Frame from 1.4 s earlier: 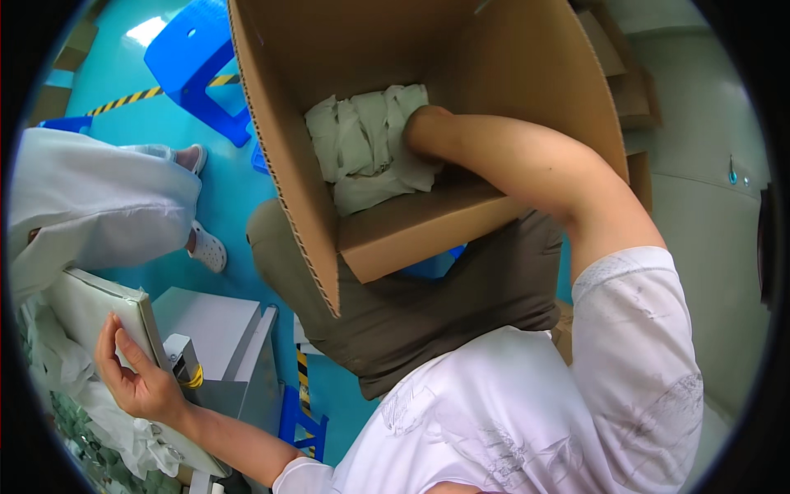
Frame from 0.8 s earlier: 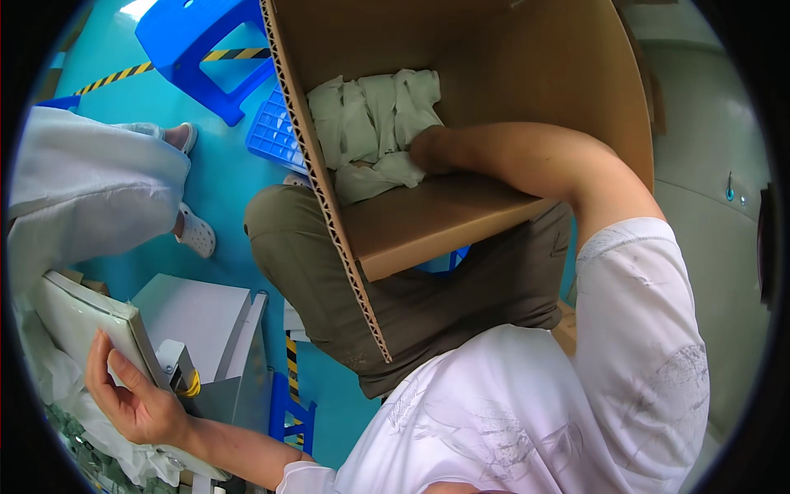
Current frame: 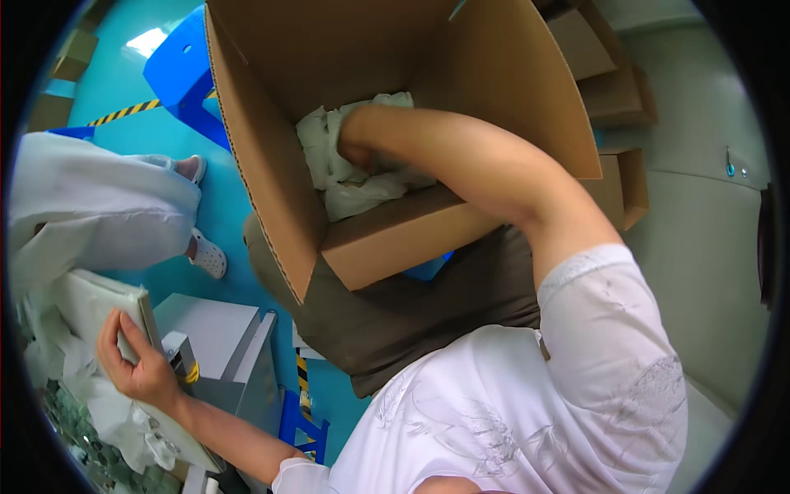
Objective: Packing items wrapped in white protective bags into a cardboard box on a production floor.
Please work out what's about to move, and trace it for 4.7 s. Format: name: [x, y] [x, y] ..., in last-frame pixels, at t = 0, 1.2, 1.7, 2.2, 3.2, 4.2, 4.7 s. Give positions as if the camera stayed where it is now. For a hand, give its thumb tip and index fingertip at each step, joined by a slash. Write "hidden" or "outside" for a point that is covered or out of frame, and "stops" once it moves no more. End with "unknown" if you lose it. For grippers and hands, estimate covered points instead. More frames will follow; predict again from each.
open cardboard box: [383, 136] [368, 149] [368, 174] [348, 176] [352, 195] [400, 238] [400, 238]
white foam sheet: hidden [314, 319] [314, 319] [313, 321] [322, 330] [402, 378] [527, 115]
left hand: [122, 320]/[115, 314] [282, 327]/[289, 334] [320, 316]/[318, 318] [317, 303]/[318, 310] [317, 292]/[316, 295] [386, 431]/[383, 428] [468, 272]/[475, 248]
right hand: [369, 162]/[369, 158] [411, 205]/[417, 196] [412, 205]/[420, 199] [410, 211]/[414, 203] [423, 210]/[426, 207] [433, 223]/[410, 200] [578, 144]/[595, 107]

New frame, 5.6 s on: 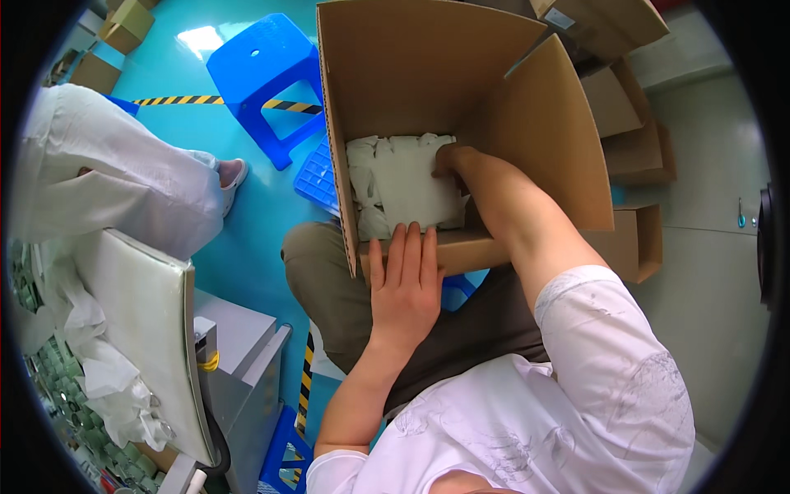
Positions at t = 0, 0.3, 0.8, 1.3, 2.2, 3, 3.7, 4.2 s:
open cardboard box: [438, 148] [447, 133] [437, 142] [445, 150] [446, 160] [436, 154] [410, 145] [417, 149]
item in white protective bag: hidden hidden hidden [102, 336] [102, 336] [102, 336] [102, 336] [107, 315]
left hand: [438, 270]/[428, 231] [450, 270]/[440, 230] [443, 277]/[428, 235] [439, 269]/[426, 226] [266, 210]/[254, 189] [378, 241]/[350, 195] [251, 278]/[215, 262] [114, 324]/[102, 311]
right hand: [434, 178]/[447, 172] [446, 178]/[447, 181] [413, 212]/[411, 203] [431, 139]/[444, 117] [602, 136]/[589, 118] [519, 241]/[541, 163] [517, 239]/[520, 182] [494, 243]/[506, 197]

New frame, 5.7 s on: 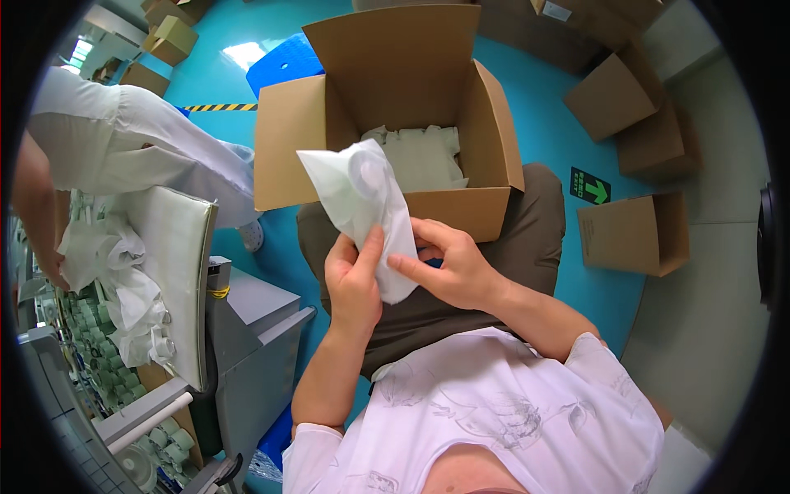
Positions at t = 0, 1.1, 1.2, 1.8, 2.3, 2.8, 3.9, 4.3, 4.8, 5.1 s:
item in white protective bag: [368, 212] [377, 147] [376, 149] [374, 153] [370, 151] [373, 156] [372, 156] [371, 145] stops
left hand: [372, 227]/[379, 212] [219, 197]/[208, 192] [222, 202]/[210, 195] [219, 204]/[209, 196] [219, 204]/[208, 197] stops
right hand: [397, 263]/[391, 224] [366, 164]/[385, 166] [365, 165]/[383, 168] [365, 165]/[381, 178] [365, 175]/[376, 183] [365, 160]/[380, 164] [434, 167]/[431, 166] [395, 176]/[389, 180] [380, 184]/[373, 186] [383, 187]/[380, 184]

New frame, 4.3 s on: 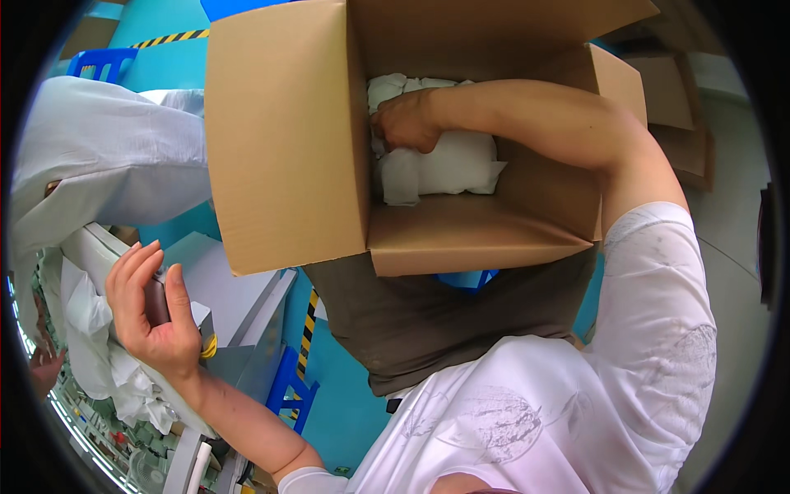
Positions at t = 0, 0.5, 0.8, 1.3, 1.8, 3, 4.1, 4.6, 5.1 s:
open cardboard box: [444, 130] [444, 130] [444, 130] [444, 130] [451, 133] [459, 123] [453, 128] stops
item in white protective bag: [84, 324] [84, 324] [84, 324] [84, 324] [84, 324] [78, 323] [505, 126] [540, 138] [552, 143]
left hand: [170, 268]/[158, 255] [170, 268]/[158, 254] [169, 267]/[159, 253] [173, 263]/[160, 255] [157, 284]/[155, 288] [88, 349]/[67, 332] [550, 137]/[528, 106] [563, 155]/[550, 142] [243, 281]/[237, 280]
right hand: [413, 144]/[403, 146] [388, 148]/[377, 148] [391, 150]/[385, 144] [395, 166]/[390, 158] [470, 256]/[460, 196] [484, 236]/[484, 227] [513, 203]/[500, 160] [551, 204]/[542, 177] [577, 196]/[577, 167]

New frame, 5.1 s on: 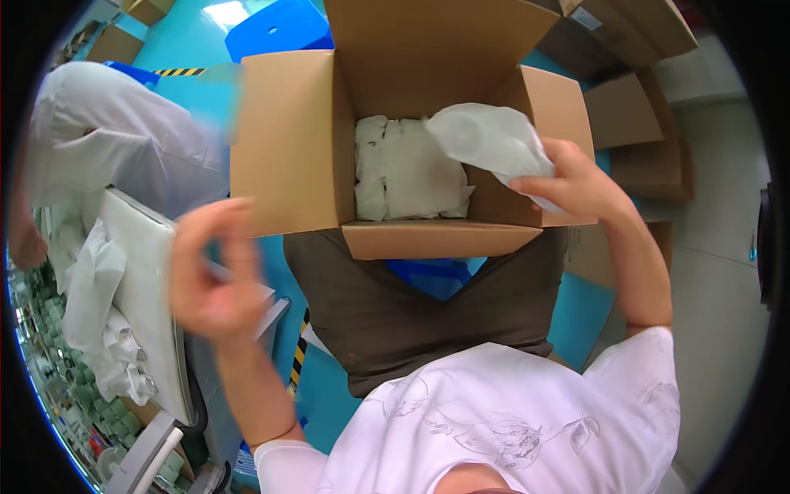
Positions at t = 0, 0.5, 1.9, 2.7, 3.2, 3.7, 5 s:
item in white protective bag: [494, 146] [433, 166] [447, 114] [431, 173] [416, 176] [420, 162] [401, 157]
left hand: [241, 215]/[239, 207] [170, 240]/[156, 220] [160, 238]/[155, 218] [170, 243]/[160, 223] stops
right hand: [516, 181]/[517, 161] [474, 141]/[465, 138] [461, 129]/[487, 128] [463, 156]/[449, 148] [437, 148]/[414, 160] [450, 150]/[437, 145] [399, 176]/[419, 177]

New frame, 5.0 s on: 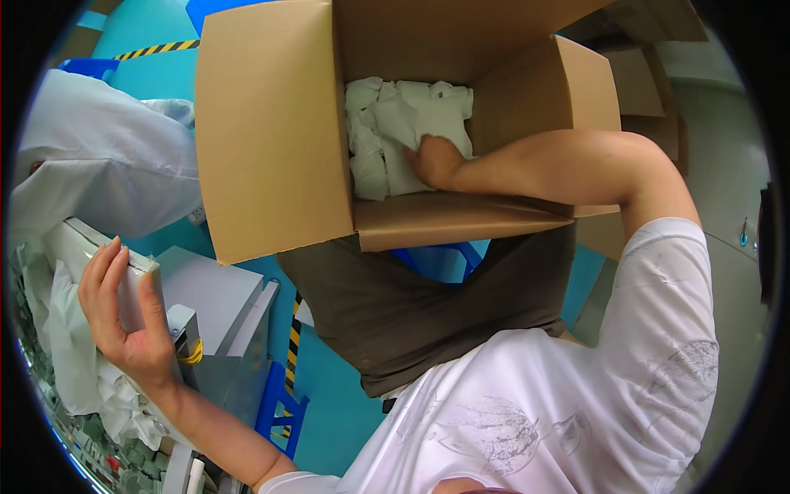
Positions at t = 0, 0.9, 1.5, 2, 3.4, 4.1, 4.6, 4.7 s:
item in white protective bag: [405, 127] [386, 139] [382, 137] [397, 138] stops
item in white protective bag: [72, 336] [72, 336] [72, 336] [72, 336] [131, 325] [434, 249] [484, 254] [482, 257]
left hand: [138, 278]/[124, 250] [139, 278]/[123, 251] [138, 277]/[123, 252] [132, 291]/[112, 281] [131, 345]/[100, 281] [388, 297]/[391, 196] [391, 279]/[419, 202] [432, 291]/[425, 205]
right hand: [401, 147]/[422, 147] [384, 188]/[400, 186] [388, 195]/[392, 185] [449, 235]/[457, 197] [442, 266]/[442, 211] [484, 310]/[471, 269] [542, 281]/[534, 245] [543, 282]/[536, 249]

